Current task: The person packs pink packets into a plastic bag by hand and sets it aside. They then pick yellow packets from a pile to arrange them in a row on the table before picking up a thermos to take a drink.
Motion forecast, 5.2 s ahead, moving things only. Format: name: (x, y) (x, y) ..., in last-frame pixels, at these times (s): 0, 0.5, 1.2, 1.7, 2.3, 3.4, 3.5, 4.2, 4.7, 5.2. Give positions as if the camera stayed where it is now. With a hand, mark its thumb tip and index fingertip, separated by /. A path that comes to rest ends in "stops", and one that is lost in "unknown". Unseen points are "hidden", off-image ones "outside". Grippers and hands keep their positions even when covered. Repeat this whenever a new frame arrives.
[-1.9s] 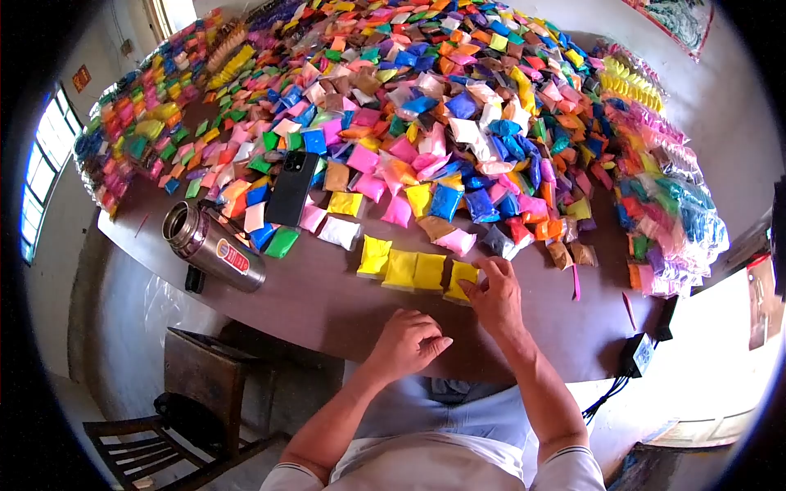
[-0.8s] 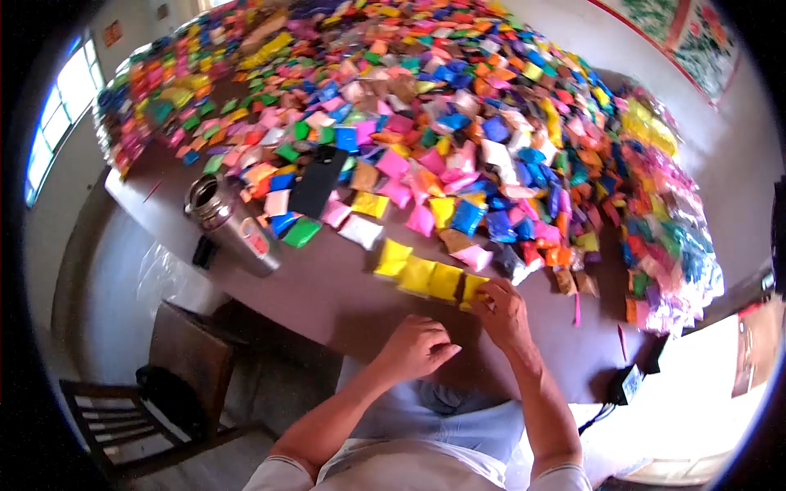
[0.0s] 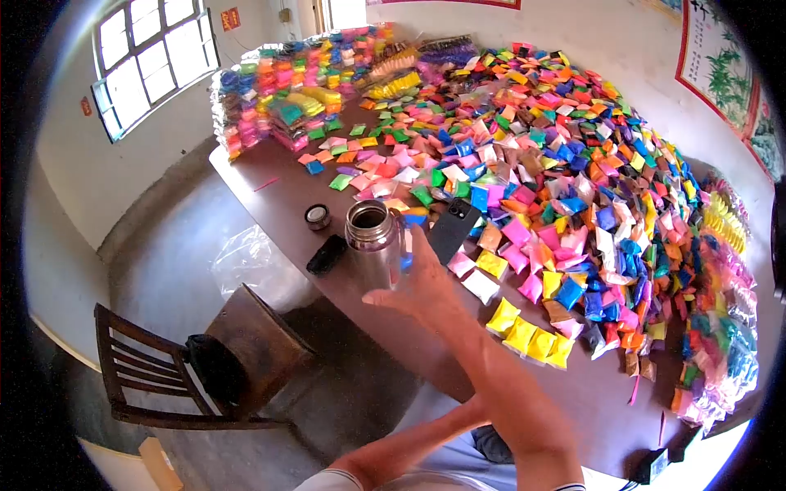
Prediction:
stainless steel thermos: (375, 249) (376, 245) (454, 342) (564, 420) (621, 424) (688, 411) (697, 410) (713, 421) (697, 434) (645, 423)
left hand: (523, 401)/(527, 399) (532, 402)/(525, 400) (525, 416)/(529, 402) (522, 420)/(527, 406) (528, 419)/(532, 408) (535, 409)/(544, 400) (531, 408)/(539, 399) (532, 412)/(535, 403) (525, 412)/(528, 400) (525, 411)/(530, 401)
right hand: (370, 296)/(413, 224) (359, 277)/(400, 220) (440, 377)/(468, 313) (558, 420)/(595, 379) (634, 459)/(657, 419) (686, 470)/(715, 432) (693, 472)/(724, 430) unknown

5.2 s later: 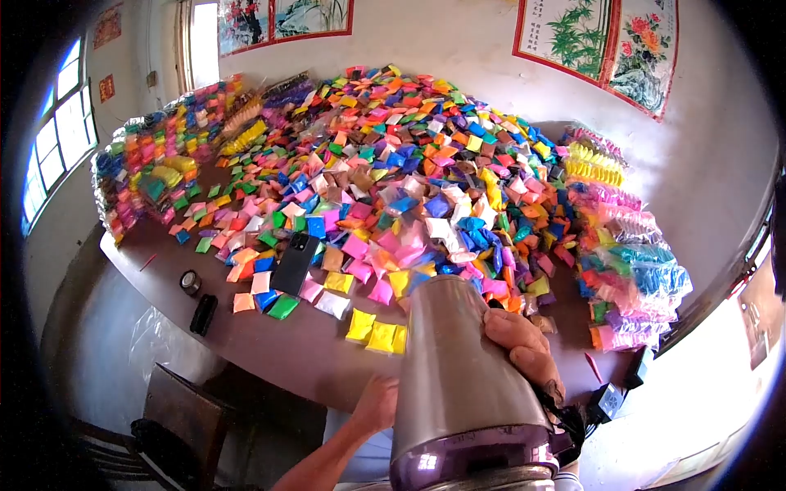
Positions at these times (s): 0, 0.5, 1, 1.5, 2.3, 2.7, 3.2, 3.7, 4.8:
stainless steel thermos: (461, 387) (454, 389) (454, 389) (464, 379) (470, 374) (463, 373) (418, 403) (286, 302) (256, 307)
left hand: (411, 402)/(413, 392) (414, 404)/(413, 393) (414, 405)/(414, 393) (412, 396)/(413, 387) (408, 397)/(406, 396) (407, 403)/(405, 400) (415, 407)/(414, 386) (418, 394)/(425, 380) (413, 400)/(410, 395)
right hand: (472, 388)/(490, 356) (465, 409)/(490, 372) (517, 453)/(533, 403) (522, 440)/(545, 397) (546, 420)/(550, 379) (544, 386)/(529, 343) (405, 424)/(404, 364) (271, 336)/(292, 287) (346, 279)/(342, 268)

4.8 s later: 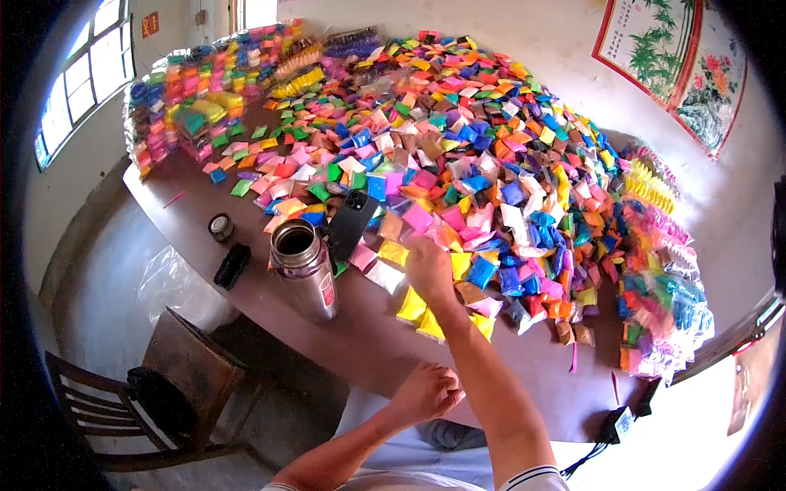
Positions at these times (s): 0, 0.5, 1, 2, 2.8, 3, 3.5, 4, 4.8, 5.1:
yellow packet: (394, 253) (389, 249) (473, 300) (470, 378) (473, 389) (482, 384) (472, 379) stops
right hand: (410, 253)/(407, 239) (397, 256)/(399, 246) (485, 295)/(469, 290) (474, 380)/(465, 374) (479, 390)/(471, 380) (483, 383)/(478, 375) (479, 383)/(470, 381) (474, 378)/(468, 375) stops

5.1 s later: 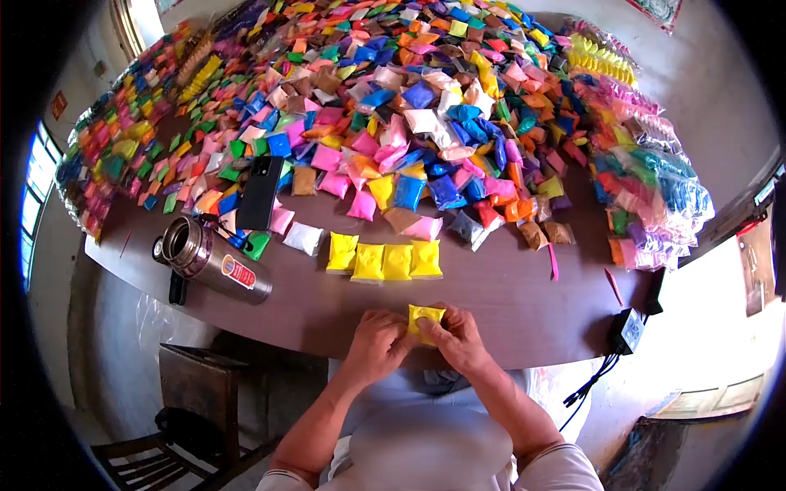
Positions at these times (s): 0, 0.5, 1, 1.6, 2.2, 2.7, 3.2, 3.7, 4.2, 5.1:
yellow packet: (341, 253) (341, 253) (341, 253) (341, 253) (333, 260) (326, 272) stops
yellow packet: (397, 263) (397, 263) (397, 263) (397, 263) (397, 263) (389, 265) (382, 284) stops
yellow packet: (425, 259) (425, 259) (425, 259) (421, 256) (424, 258) (421, 260) (418, 261) (410, 276) stops
yellow packet: (425, 324) (424, 323) (472, 269) (457, 263) (457, 263) (457, 263) (457, 263) (457, 263) (449, 277) (446, 283)
right hand: (425, 320)/(418, 313) (418, 329)/(416, 318) (473, 262)/(481, 256) (421, 272)/(420, 256) (349, 272)/(339, 253) (383, 279)/(382, 261) (400, 292)/(399, 269) (404, 301)/(394, 284) (455, 286)/(454, 280) (385, 203)/(394, 187)

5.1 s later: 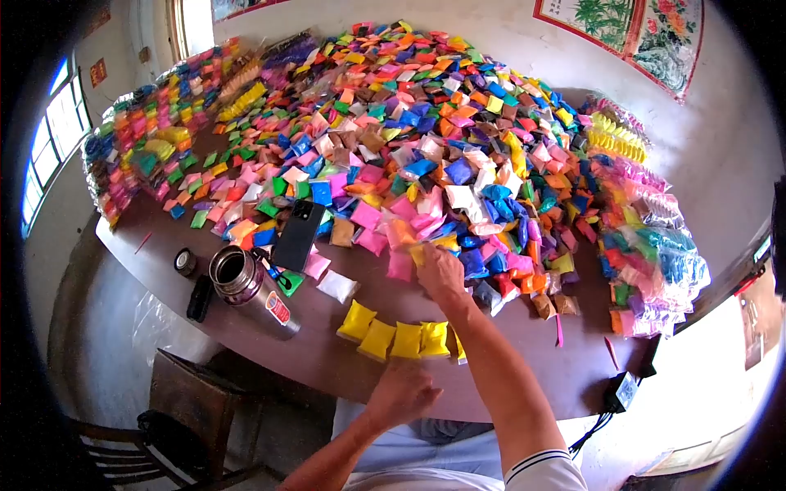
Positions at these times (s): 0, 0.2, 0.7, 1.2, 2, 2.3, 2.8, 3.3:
yellow packet: (418, 254) (425, 254) (482, 314) (443, 385) (458, 388) (450, 377) (464, 375) (498, 342)
right hand: (417, 266)/(426, 252) (425, 258)/(428, 247) (485, 303)/(473, 299) (448, 393)/(445, 381) (450, 391)/(453, 382) (455, 375)/(448, 363) (465, 377)/(460, 368) (501, 342)/(509, 330)

